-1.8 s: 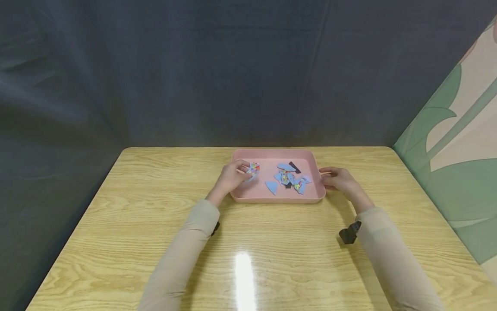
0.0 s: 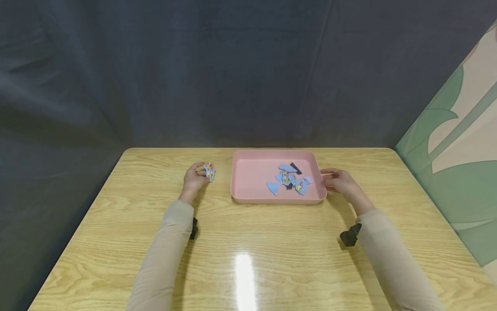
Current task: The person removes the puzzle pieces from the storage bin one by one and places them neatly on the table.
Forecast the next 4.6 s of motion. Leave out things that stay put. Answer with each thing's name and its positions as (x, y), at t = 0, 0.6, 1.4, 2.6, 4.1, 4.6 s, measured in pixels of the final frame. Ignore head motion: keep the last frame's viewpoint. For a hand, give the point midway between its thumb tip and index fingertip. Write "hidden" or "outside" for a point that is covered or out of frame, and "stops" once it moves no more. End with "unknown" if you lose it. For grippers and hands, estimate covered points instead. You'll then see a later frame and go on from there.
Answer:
triangular blue puzzle piece: (273, 187) (273, 187) (273, 187) (273, 187) (271, 188) (267, 177)
left hand: (212, 171) (210, 169) (217, 162) (271, 178) (277, 187) (269, 174)

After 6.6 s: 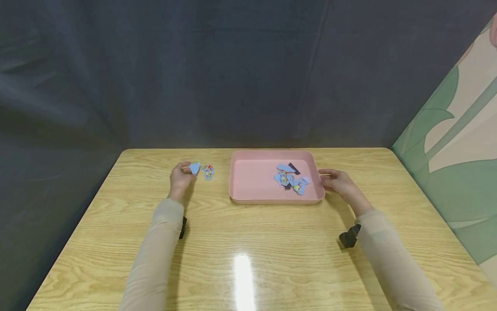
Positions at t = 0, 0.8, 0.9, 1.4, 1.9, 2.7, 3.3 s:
left hand: (198, 170) (200, 173) (198, 173) (196, 174) (199, 169) (244, 162) (267, 170)

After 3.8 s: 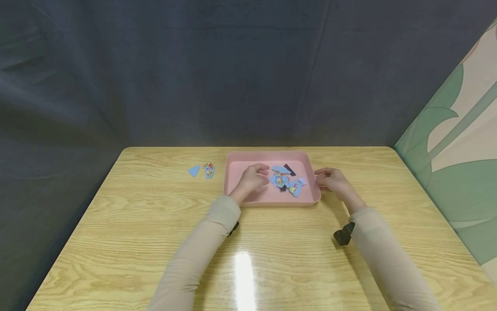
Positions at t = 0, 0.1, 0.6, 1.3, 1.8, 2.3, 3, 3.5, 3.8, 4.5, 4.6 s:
pink plastic tray: (272, 179) (270, 179) (264, 179) (260, 180) stops
small blue puzzle piece with red spot: (287, 181) (287, 181) (287, 181) (276, 181) (277, 181) (274, 177) (242, 156) (217, 154) (203, 156) (184, 167) (183, 167)
left hand: (274, 175) (276, 176) (279, 179) (282, 181) (283, 183) (279, 175) (247, 152) (221, 153) (206, 156) (189, 165) (188, 166)
right hand: (320, 177) (319, 177) (313, 178) stops

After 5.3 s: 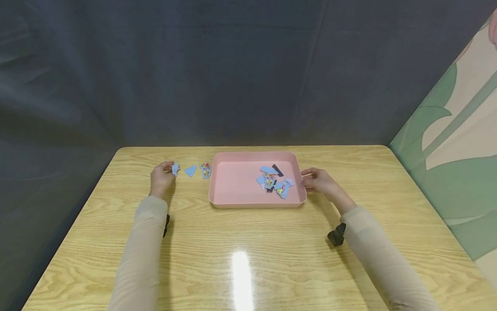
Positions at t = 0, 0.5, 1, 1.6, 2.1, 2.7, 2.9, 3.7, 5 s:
blue puzzle piece with yellow patch: (283, 191) (283, 191) (283, 191) (283, 191) (283, 191) (284, 191) (285, 191) (284, 192) (254, 169)
left hand: (179, 168) (179, 168) (192, 157) (241, 162) (272, 176) (288, 186) (289, 188) (290, 192) (258, 167)

